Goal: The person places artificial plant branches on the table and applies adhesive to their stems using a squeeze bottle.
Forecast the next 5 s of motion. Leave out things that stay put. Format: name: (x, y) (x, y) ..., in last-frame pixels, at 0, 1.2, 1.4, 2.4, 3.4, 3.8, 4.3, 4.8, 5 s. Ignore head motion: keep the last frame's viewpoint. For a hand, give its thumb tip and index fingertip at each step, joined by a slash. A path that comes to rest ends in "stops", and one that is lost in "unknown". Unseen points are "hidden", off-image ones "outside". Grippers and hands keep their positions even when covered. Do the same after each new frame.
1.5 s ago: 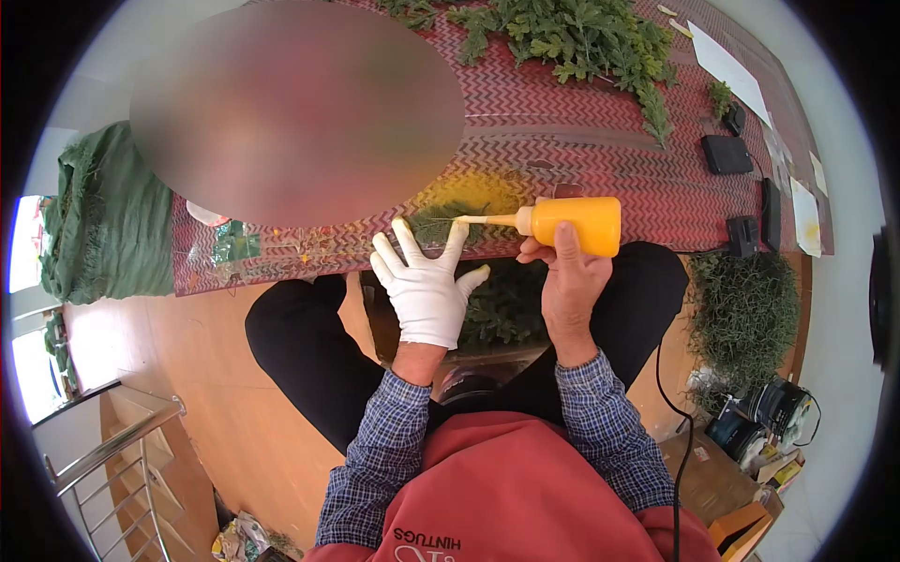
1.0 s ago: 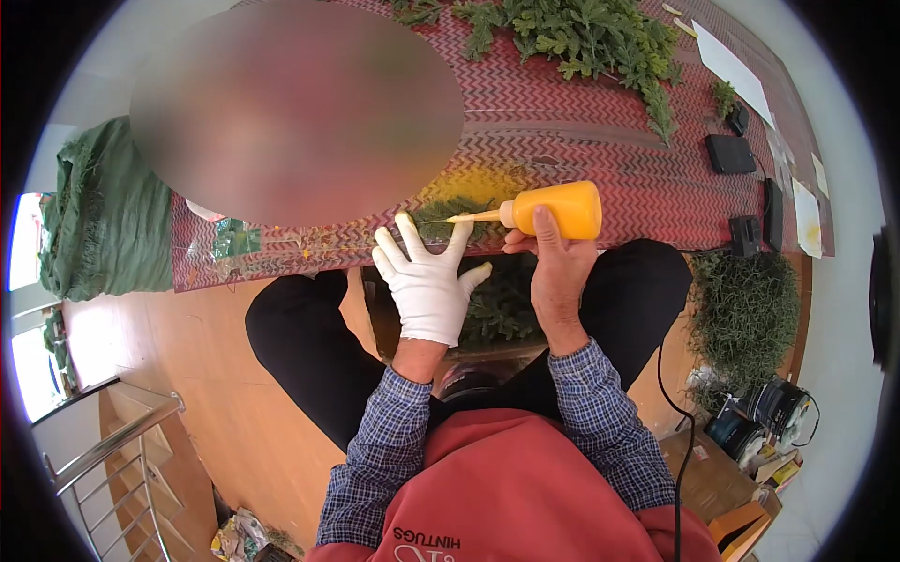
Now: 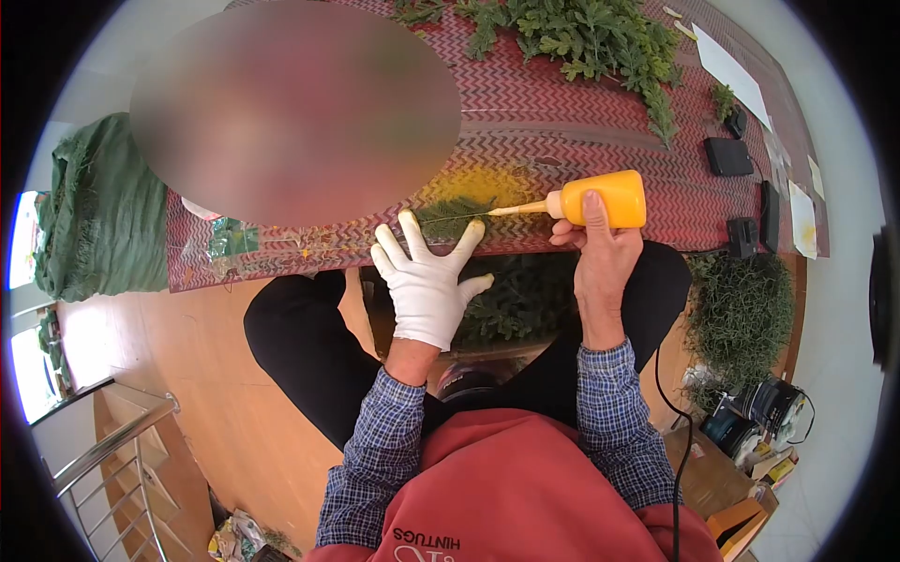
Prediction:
yellow squeeze bottle: (598, 201) (600, 198) (615, 198) (614, 192) (618, 190) (617, 189) (684, 166) (676, 176) (675, 173)
right hand: (594, 194)/(582, 191) (594, 191)/(581, 190) (607, 190)/(596, 188) (600, 186)/(591, 185) (605, 185)/(598, 182) (602, 183)/(595, 179) (689, 158)/(666, 152) (692, 168)/(666, 157) (689, 168)/(666, 159)

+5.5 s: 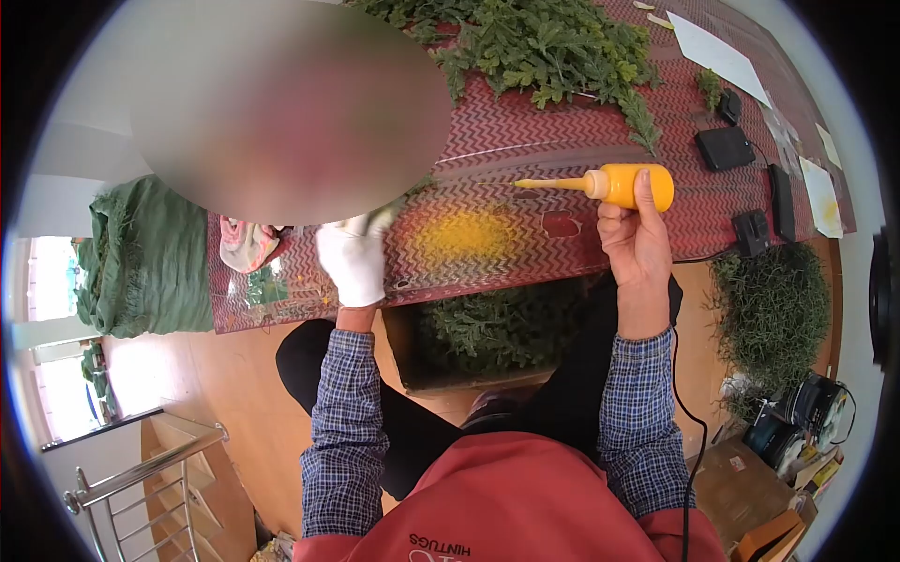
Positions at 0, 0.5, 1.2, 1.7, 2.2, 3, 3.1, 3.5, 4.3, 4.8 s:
yellow squeeze bottle: (629, 185) (621, 188) (598, 193) (594, 194) (600, 211) (593, 217) stops
green artificial sprig: (385, 215) (429, 258) (439, 244) (440, 243) (422, 267) (441, 271) (443, 267) (440, 264) (429, 264) (435, 261)
left hand: (398, 222)/(389, 190) (421, 294)/(389, 251) (480, 287)/(458, 236) (419, 256)/(424, 218) (408, 284)/(411, 249) (412, 300)/(405, 272) (406, 292)/(400, 267) (404, 264)/(398, 251) (395, 262)/(378, 243) (472, 305)/(441, 255)
right hand: (646, 174)/(623, 175) (638, 176)/(613, 176) (612, 178)/(592, 183) (615, 179)/(581, 181) (618, 220)/(576, 200) (475, 246)/(470, 239) (478, 246)/(471, 241) (467, 258)/(472, 254) (457, 263)/(428, 253) (463, 252)/(448, 232)

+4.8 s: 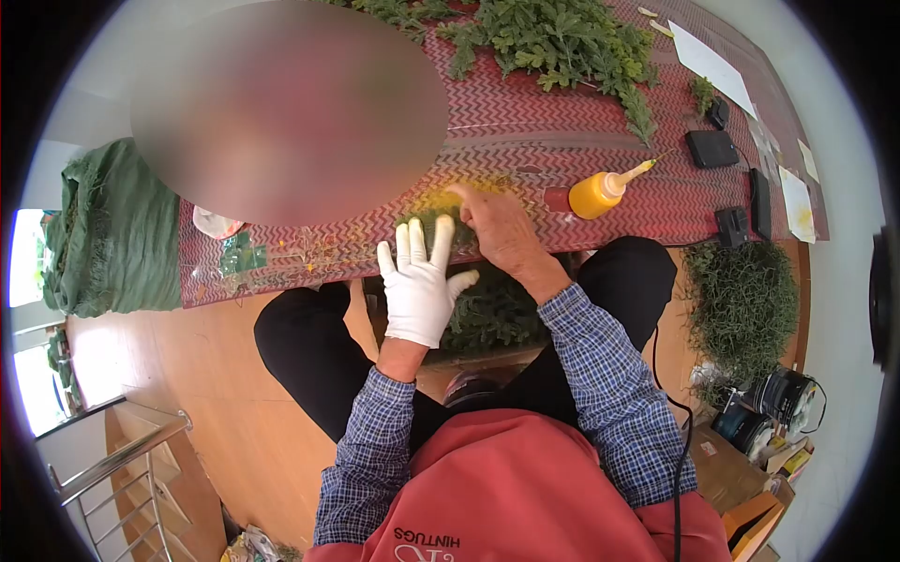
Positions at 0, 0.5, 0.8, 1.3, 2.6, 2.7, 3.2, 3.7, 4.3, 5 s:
yellow squeeze bottle: (596, 194) (596, 194) (596, 194) (586, 204) (556, 228) (560, 228) (568, 229) (564, 223) (580, 232) (589, 231)
left hand: (472, 274)/(444, 220) (479, 273)/(460, 221) stops
right hand: (467, 219)/(453, 197) (492, 214)/(495, 195) (625, 218)/(569, 183) (599, 198)/(573, 180) (542, 220)/(539, 216) (548, 222)/(544, 216) (554, 222)/(549, 216) (549, 217)/(544, 213) (570, 225)/(565, 220) (580, 222)/(574, 217)

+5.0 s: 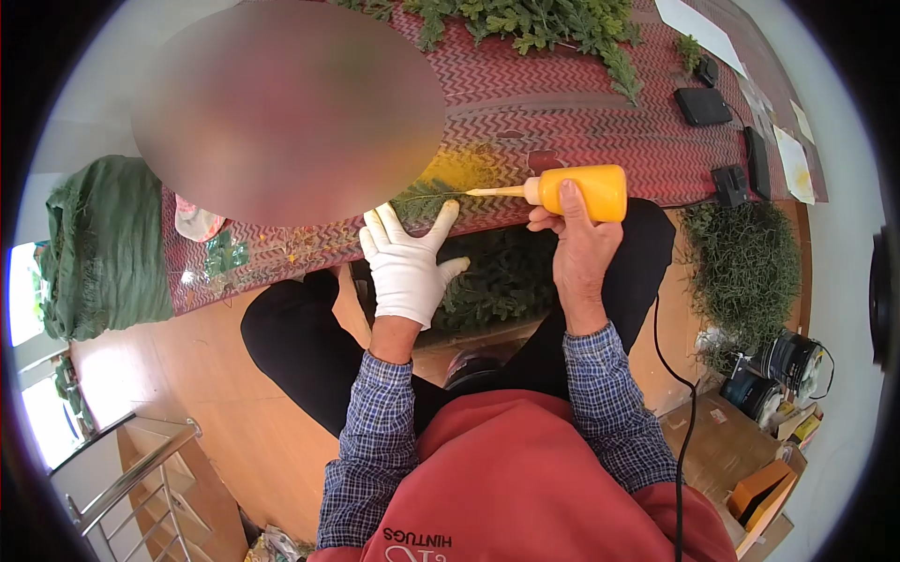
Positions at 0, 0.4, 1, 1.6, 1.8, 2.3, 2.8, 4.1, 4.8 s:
yellow squeeze bottle: (578, 192) (580, 189) (583, 183) (584, 174) (598, 173) (624, 103) (621, 93) (498, 167) (498, 165)
green artificial sprig: (425, 198) (425, 198) (425, 198) (425, 198) (425, 198) (443, 215) hidden hidden hidden
green artificial sprig: hidden hidden hidden hidden hidden (376, 112) (380, 118) (421, 207) (423, 208)
right hand: (566, 183)/(560, 179) (566, 182)/(559, 178) (574, 177)/(566, 173) (573, 170)/(564, 167) (585, 166)/(575, 165) (631, 90)/(613, 92) (633, 83)/(612, 85) (501, 164)/(485, 154) (502, 164)/(482, 157)

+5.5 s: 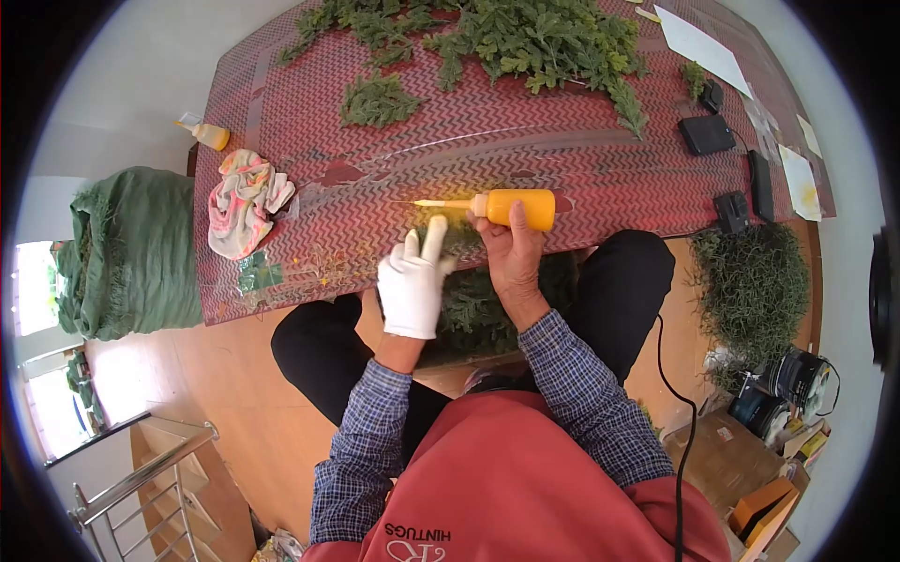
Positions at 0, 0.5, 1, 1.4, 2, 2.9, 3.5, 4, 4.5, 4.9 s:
yellow squeeze bottle: (515, 208) (579, 182) (574, 187) (574, 187) (574, 187) (574, 187) (574, 187) (574, 187) (576, 185) (573, 215)
green artificial sprig: (444, 239) (425, 209) (443, 255) (426, 249) (428, 241) (432, 228) stops
left hand: (442, 262)/(436, 221) (423, 240)/(411, 211) (443, 294)/(441, 265) (383, 278)/(399, 248) (388, 256)/(387, 240) (402, 230)/(396, 210) (462, 276)/(432, 225) (476, 270)/(454, 222) stops
right hand: (523, 202)/(503, 198) (595, 192)/(552, 172) (456, 207)/(446, 196) (467, 204)/(464, 207) (469, 205)/(471, 211) (458, 233)/(421, 229) (462, 212)/(438, 192) (471, 209)/(473, 193) (602, 187)/(556, 163) (580, 210)/(557, 198)

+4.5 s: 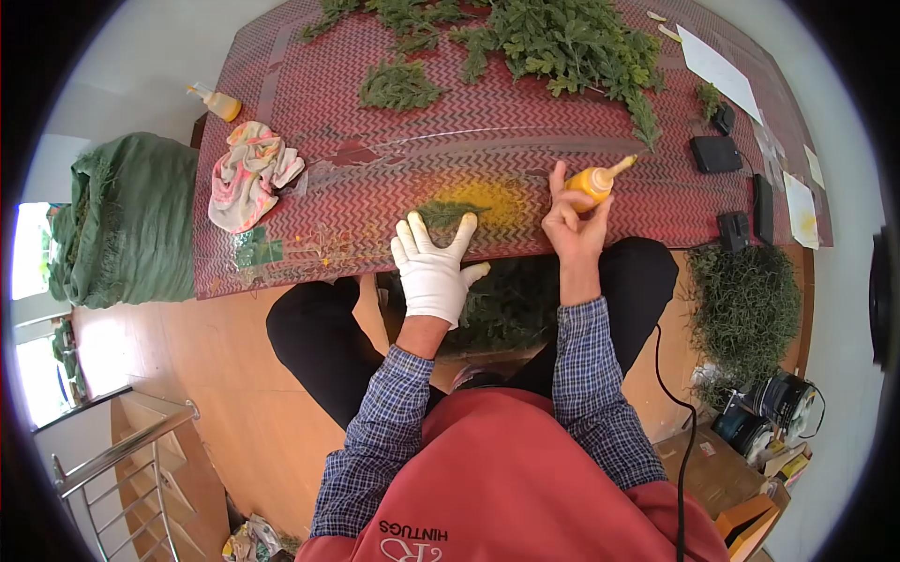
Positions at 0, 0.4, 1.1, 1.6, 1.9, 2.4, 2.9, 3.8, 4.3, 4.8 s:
yellow squeeze bottle: (589, 188) (588, 215) (532, 211) (543, 212) (560, 215) (529, 207) (539, 213) (570, 216) (589, 222) (582, 223)
right hand: (614, 193)/(571, 165) (595, 212)/(573, 198) (512, 208)/(510, 202) (523, 208)/(521, 204) (544, 209)/(540, 205) (511, 202)/(508, 202) (519, 207)/(517, 202) (555, 209)/(550, 205) (575, 213)/(565, 209) (568, 216)/(562, 211)

